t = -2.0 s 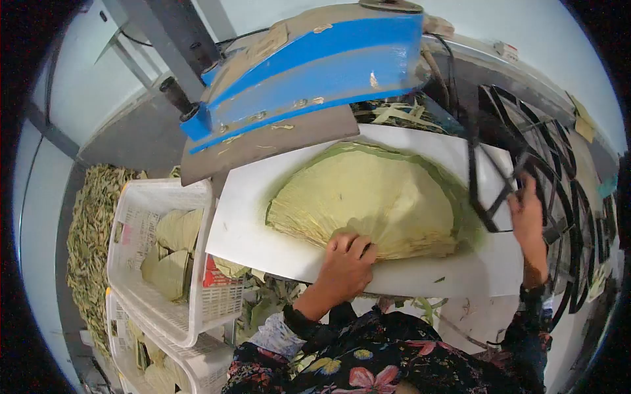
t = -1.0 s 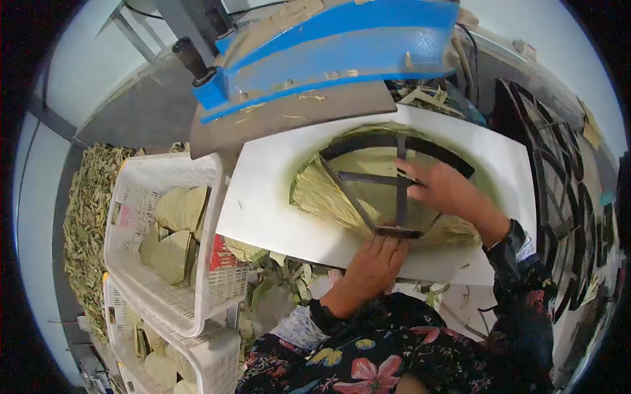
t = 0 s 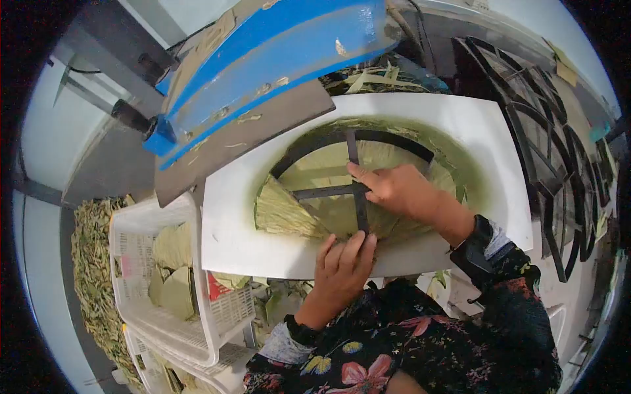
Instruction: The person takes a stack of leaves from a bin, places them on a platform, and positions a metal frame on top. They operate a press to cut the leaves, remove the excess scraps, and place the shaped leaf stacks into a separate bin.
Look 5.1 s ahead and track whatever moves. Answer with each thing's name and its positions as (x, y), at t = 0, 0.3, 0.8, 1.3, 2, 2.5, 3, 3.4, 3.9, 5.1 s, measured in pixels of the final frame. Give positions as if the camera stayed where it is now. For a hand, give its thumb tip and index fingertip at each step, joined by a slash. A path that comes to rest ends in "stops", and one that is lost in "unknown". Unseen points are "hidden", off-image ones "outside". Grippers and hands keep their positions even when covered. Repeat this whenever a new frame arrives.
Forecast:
black fan-shaped metal cutting frame: (356, 187) (349, 180) (321, 194) (440, 191) stops
blue press swing arm: (271, 64) (271, 64) (271, 64) (272, 64) (292, 102) (313, 96) (321, 110) (321, 113) (297, 99) (258, 44)
left hand: (367, 257)/(371, 241) (361, 252)/(370, 236) (303, 243)/(309, 228) (138, 109)/(136, 112) (101, 169)/(113, 155) (112, 177)/(132, 155) (142, 202)/(157, 174) (153, 202)/(166, 179) (108, 154)/(109, 142) (300, 312)/(298, 291)
right hand: (371, 196)/(353, 165) (375, 198)/(353, 167) (373, 215)/(363, 176) (360, 256)/(355, 229) (274, 313)/(275, 221) (324, 255)/(308, 280) (408, 253)/(380, 274) (406, 249)/(377, 263) (301, 280)/(305, 208) (405, 191)/(401, 165)

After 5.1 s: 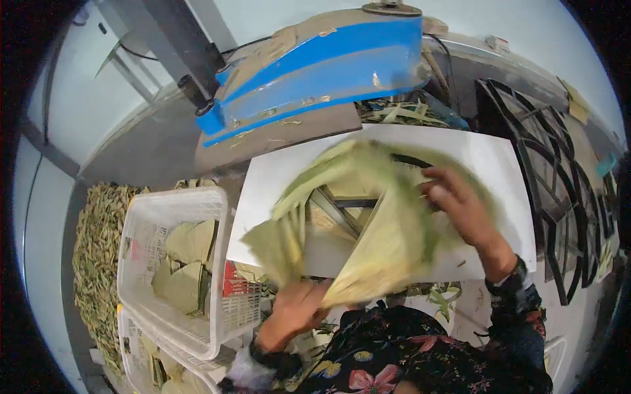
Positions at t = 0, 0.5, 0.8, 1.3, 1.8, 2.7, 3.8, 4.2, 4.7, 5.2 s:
stack of dried lotus leaves: (360, 202) (382, 211) (371, 278) (243, 353) outside hidden hidden hidden hidden hidden
black fan-shaped metal cutting frame: (367, 202) (385, 211) (389, 269) (446, 177) (457, 190) (482, 222) stops
left hand: (323, 303)/(327, 279) (337, 323)/(334, 311) (362, 304)/(367, 289) (256, 377)/(247, 365) outside outside outside outside outside outside/(425, 392)
right hand: (430, 193)/(427, 176) (377, 219)/(372, 206) (389, 269)/(382, 254) (464, 181)/(459, 162) (381, 275)/(382, 253) outside outside unknown

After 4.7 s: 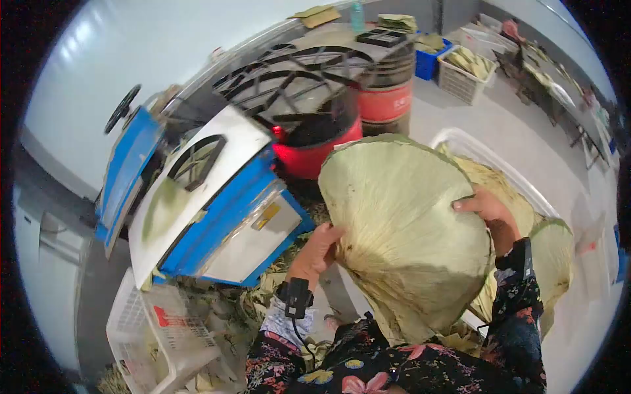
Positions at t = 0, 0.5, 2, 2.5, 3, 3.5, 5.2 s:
black fan-shaped metal cutting frame: (195, 163) (195, 163) (195, 163) (195, 163) (195, 163) (220, 141) hidden
stack of dried lotus leaves: (406, 227) (140, 199) (143, 203) (147, 200) (166, 197) (177, 192) hidden
left hand: (343, 223)/(353, 217) (186, 254)/(178, 244) (133, 261)/(128, 258) (128, 241)/(126, 238) (179, 226)/(171, 213) (180, 225)/(176, 217) unknown
right hand: (455, 206)/(444, 189) (228, 300)/(228, 259) (162, 205)/(165, 195) (161, 207)/(167, 198) (175, 204)/(176, 197) (224, 167)/(228, 160) unknown

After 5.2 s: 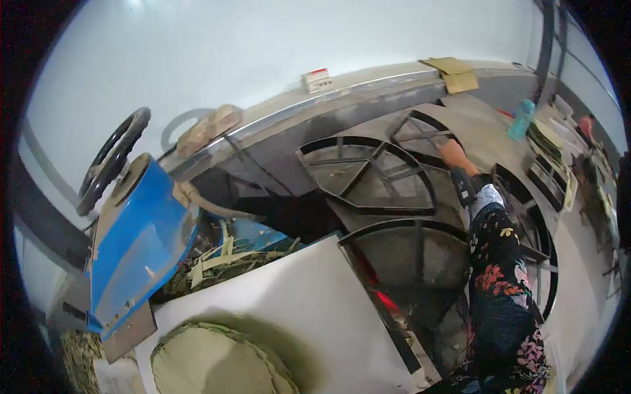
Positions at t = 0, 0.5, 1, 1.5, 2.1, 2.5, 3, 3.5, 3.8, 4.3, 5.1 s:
blue press swing arm: (138, 241) (138, 241) (138, 241) (138, 241) (138, 241) (138, 241) (144, 244) (142, 287) (153, 306) (170, 322) (187, 332)
stack of dried lotus leaves: hidden (230, 366) (241, 350) stops
black fan-shaped metal cutting frame: hidden (432, 113) (252, 320) (210, 373) (205, 374) (213, 369) (206, 375) (197, 384) outside stops

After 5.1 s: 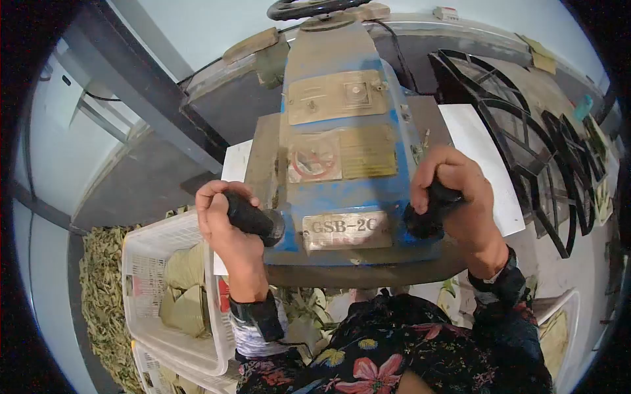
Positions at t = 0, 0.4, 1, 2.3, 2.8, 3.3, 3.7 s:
blue press swing arm: (340, 143) (314, 140) (261, 95) stops
stack of dried lotus leaves: (359, 199) (359, 199) (382, 192) (362, 227) (270, 286) (197, 322) (193, 321)
black fan-shaped metal cutting frame: (436, 165) (436, 165) (436, 165) (361, 223) (404, 187) (424, 173) (425, 172)
left hand: (215, 193)/(224, 184) (166, 175)/(172, 168) (316, 243)/(295, 201) (336, 301)/(350, 283) (263, 336)/(260, 321) (207, 347)/(203, 344) (285, 340)/(285, 328)
right hand: (445, 174)/(427, 183) (343, 223)/(335, 176) (435, 169)/(455, 159) (356, 226)/(352, 215) (410, 187)/(402, 168) (452, 186)/(456, 167) (370, 329)/(371, 317)

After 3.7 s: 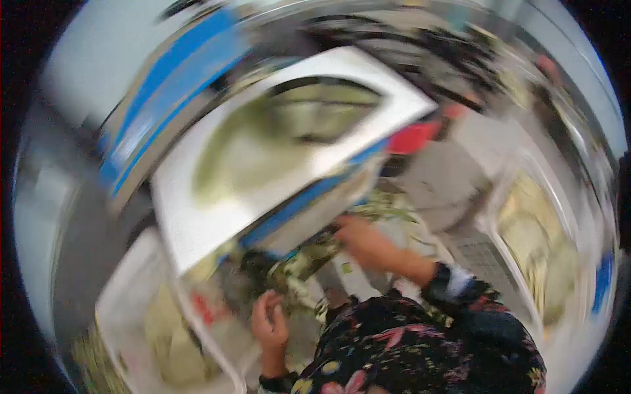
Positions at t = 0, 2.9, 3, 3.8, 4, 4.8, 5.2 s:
stack of dried lotus leaves: hidden hidden hidden (528, 267) (524, 259) (483, 163) (374, 148)

